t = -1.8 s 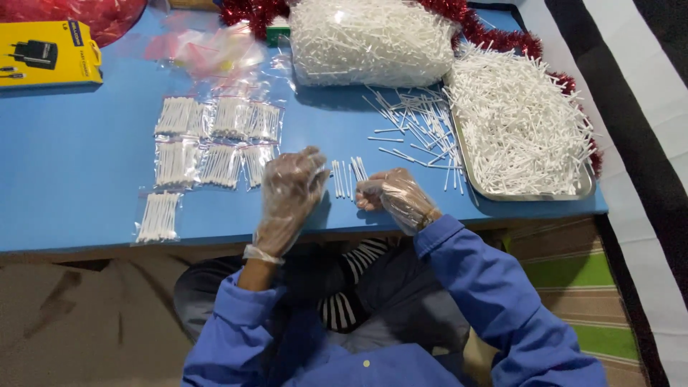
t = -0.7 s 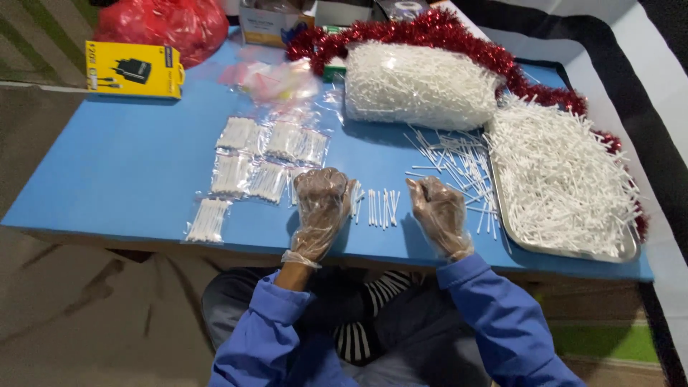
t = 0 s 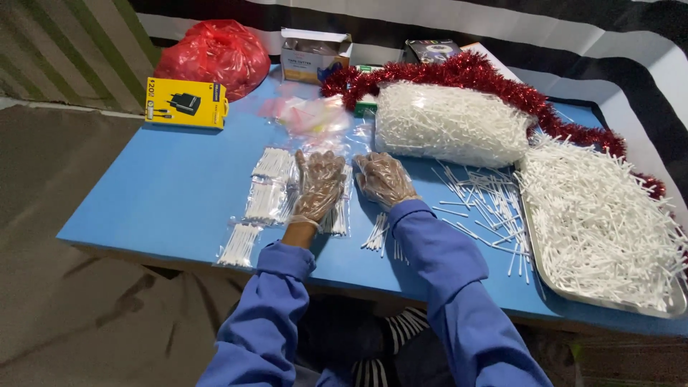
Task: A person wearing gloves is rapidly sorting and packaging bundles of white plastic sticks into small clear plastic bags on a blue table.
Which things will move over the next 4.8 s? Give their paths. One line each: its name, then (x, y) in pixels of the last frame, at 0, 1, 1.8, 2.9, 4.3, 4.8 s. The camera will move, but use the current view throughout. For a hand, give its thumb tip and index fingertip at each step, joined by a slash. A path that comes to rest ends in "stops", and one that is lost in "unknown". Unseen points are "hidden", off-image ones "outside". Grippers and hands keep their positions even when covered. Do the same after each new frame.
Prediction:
small clear plastic zip bag: (361, 140) (360, 139) (366, 135) (425, 162) (402, 163) (404, 165)
left hand: (345, 183)/(338, 171) (351, 163)/(352, 163) (347, 158)/(347, 142) (411, 169)/(415, 169) (399, 160)/(397, 163) (404, 163)/(401, 164)
right hand: (361, 175)/(359, 162) (357, 167)/(354, 168) (376, 146)/(374, 147) (444, 155)/(442, 159) (394, 176)/(397, 170) (397, 175)/(398, 167)

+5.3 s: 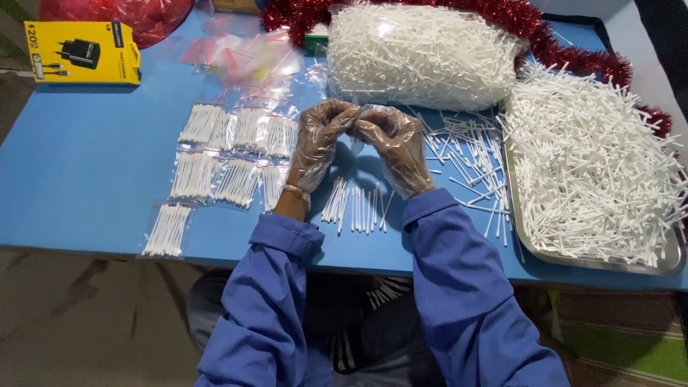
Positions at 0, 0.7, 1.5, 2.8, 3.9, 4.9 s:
right hand: (356, 119)/(357, 118) (368, 119)/(365, 123) (370, 116)/(369, 115) (375, 118)/(368, 117) (375, 121)/(366, 118) (367, 123)/(366, 118)

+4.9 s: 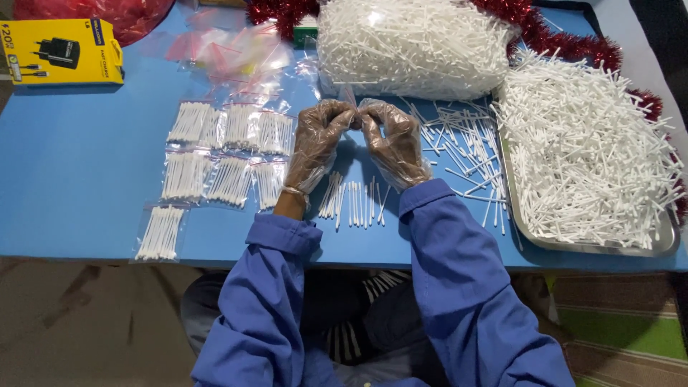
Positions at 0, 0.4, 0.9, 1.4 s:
left hand: (352, 114)/(357, 115) (353, 112)/(360, 116) (356, 110)/(353, 107) (351, 103)/(338, 73)

